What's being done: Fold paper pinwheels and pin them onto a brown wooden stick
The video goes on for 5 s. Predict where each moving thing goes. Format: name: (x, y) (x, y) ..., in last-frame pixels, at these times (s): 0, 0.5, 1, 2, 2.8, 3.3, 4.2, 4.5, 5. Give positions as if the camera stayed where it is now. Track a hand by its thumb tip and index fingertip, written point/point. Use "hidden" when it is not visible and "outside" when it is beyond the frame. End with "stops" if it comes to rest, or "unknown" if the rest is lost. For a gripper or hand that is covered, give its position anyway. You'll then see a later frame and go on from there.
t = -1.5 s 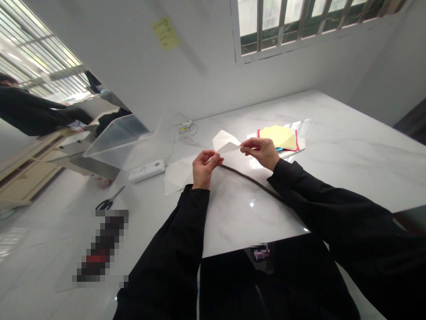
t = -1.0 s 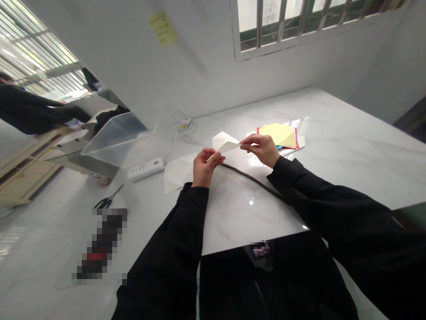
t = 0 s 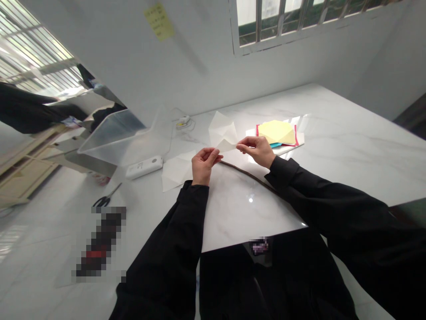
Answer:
left hand: (220, 149)/(215, 152) (220, 152)/(209, 142) (223, 153)/(217, 153) (224, 152)/(221, 154) (225, 152)/(223, 154) (225, 154)/(222, 156) (223, 152)/(219, 159) (227, 155)/(224, 152) (224, 152)/(218, 158)
right hand: (235, 147)/(237, 148) (234, 149)/(237, 150) (233, 154)/(235, 149) (232, 158)/(233, 154) (230, 158)/(236, 163) (231, 157)/(236, 163) (234, 153)/(238, 159) stops

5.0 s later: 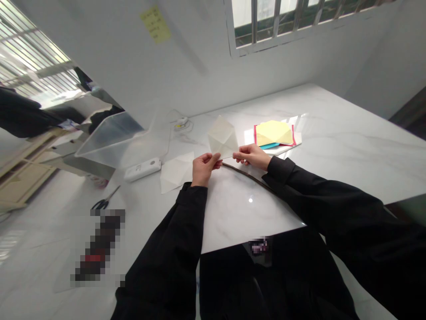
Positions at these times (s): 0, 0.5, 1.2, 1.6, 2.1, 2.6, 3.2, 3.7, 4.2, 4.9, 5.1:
white creased paper square: (223, 137) (224, 136) (225, 135) (222, 138) (223, 137) (224, 136) (221, 140) (222, 137) (224, 136) (219, 145) (219, 145)
left hand: (222, 153)/(217, 159) (222, 153)/(217, 158) (222, 154)/(217, 161) (226, 155)/(223, 156) (224, 154)/(221, 160) (222, 153)/(218, 160) (227, 155)/(224, 161) (225, 154)/(222, 163) (224, 154)/(221, 164) (227, 157)/(225, 157) (226, 156)/(224, 157)

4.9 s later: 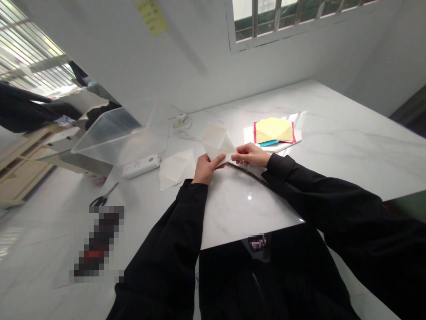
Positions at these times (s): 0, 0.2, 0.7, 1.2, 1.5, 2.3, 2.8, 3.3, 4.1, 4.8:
white creased paper square: (218, 142) (218, 142) (219, 143) (219, 143) (220, 144) (220, 142) (219, 148) (221, 157) (222, 161) (225, 167)
left hand: (226, 154)/(224, 154) (225, 153)/(223, 154) (226, 152)/(224, 155) (226, 153)/(223, 159) (227, 153)/(223, 159) (225, 154)/(217, 167) (222, 152)/(217, 146) (220, 156)/(218, 155) (221, 152)/(216, 152) (224, 153)/(220, 153)
right hand: (229, 158)/(235, 162) (230, 158)/(235, 162) (229, 158)/(234, 163) (229, 158)/(236, 163) (228, 160)/(236, 164) (229, 156)/(236, 163) (230, 159)/(237, 165) (228, 161)/(230, 164) (226, 167)/(229, 169) (225, 161)/(228, 167)

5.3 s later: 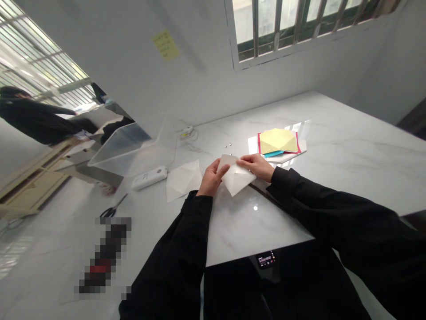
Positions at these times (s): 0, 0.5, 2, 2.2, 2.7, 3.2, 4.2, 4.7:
white creased paper square: (236, 174) (237, 171) (233, 167) (233, 167) (234, 166) (235, 164) (236, 161) (237, 159)
left hand: (230, 165)/(230, 160) (238, 174)/(225, 156) (233, 169)/(224, 157) (232, 167)/(224, 158) (234, 169)/(227, 159) (234, 168)/(227, 159) (236, 168)/(232, 170) (237, 168)/(231, 175)
right hand: (236, 161)/(238, 168) (238, 158)/(238, 162) (239, 164)/(236, 155) (238, 165)/(236, 156) (235, 169)/(234, 164) (235, 169)/(234, 164) (236, 166)/(237, 163) (237, 164)/(237, 160)

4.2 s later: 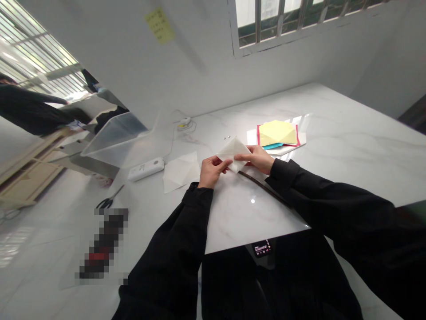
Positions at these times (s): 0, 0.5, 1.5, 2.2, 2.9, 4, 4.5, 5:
white creased paper square: (234, 153) (235, 151) (233, 157) (232, 157) (205, 151) (213, 151) (224, 156) (227, 158)
small metal pin: hidden hidden hidden hidden (230, 147) (235, 145) (247, 144) (240, 145)
left hand: (234, 160)/(230, 162) (235, 160)/(229, 167) (234, 160)/(232, 161) (232, 159)/(230, 159) (206, 150)/(204, 149) (215, 152)/(212, 151) (225, 156)/(223, 154) (228, 158)/(226, 154)
right hand: (234, 158)/(235, 155) (235, 156)/(235, 152) (232, 163)/(232, 158) (233, 156)/(233, 158) (234, 150)/(234, 147) (236, 145)/(236, 146) (246, 144)/(248, 145) (239, 143)/(241, 142)

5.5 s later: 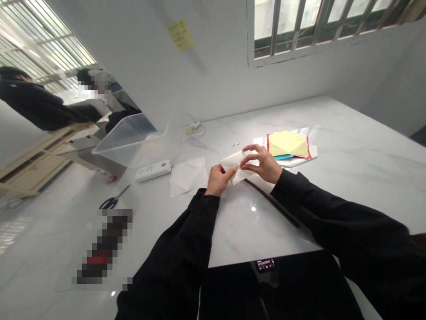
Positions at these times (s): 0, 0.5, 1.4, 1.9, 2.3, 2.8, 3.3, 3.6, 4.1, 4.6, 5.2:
right hand: (241, 166)/(241, 166) (242, 167)/(241, 166) (241, 166)/(241, 166) (240, 164)/(243, 161) (241, 165)/(244, 145) (241, 165)/(242, 161) (240, 165)/(244, 164) (241, 165)/(246, 164) (241, 165)/(245, 164) (241, 166)/(242, 163) (243, 162)/(241, 157)

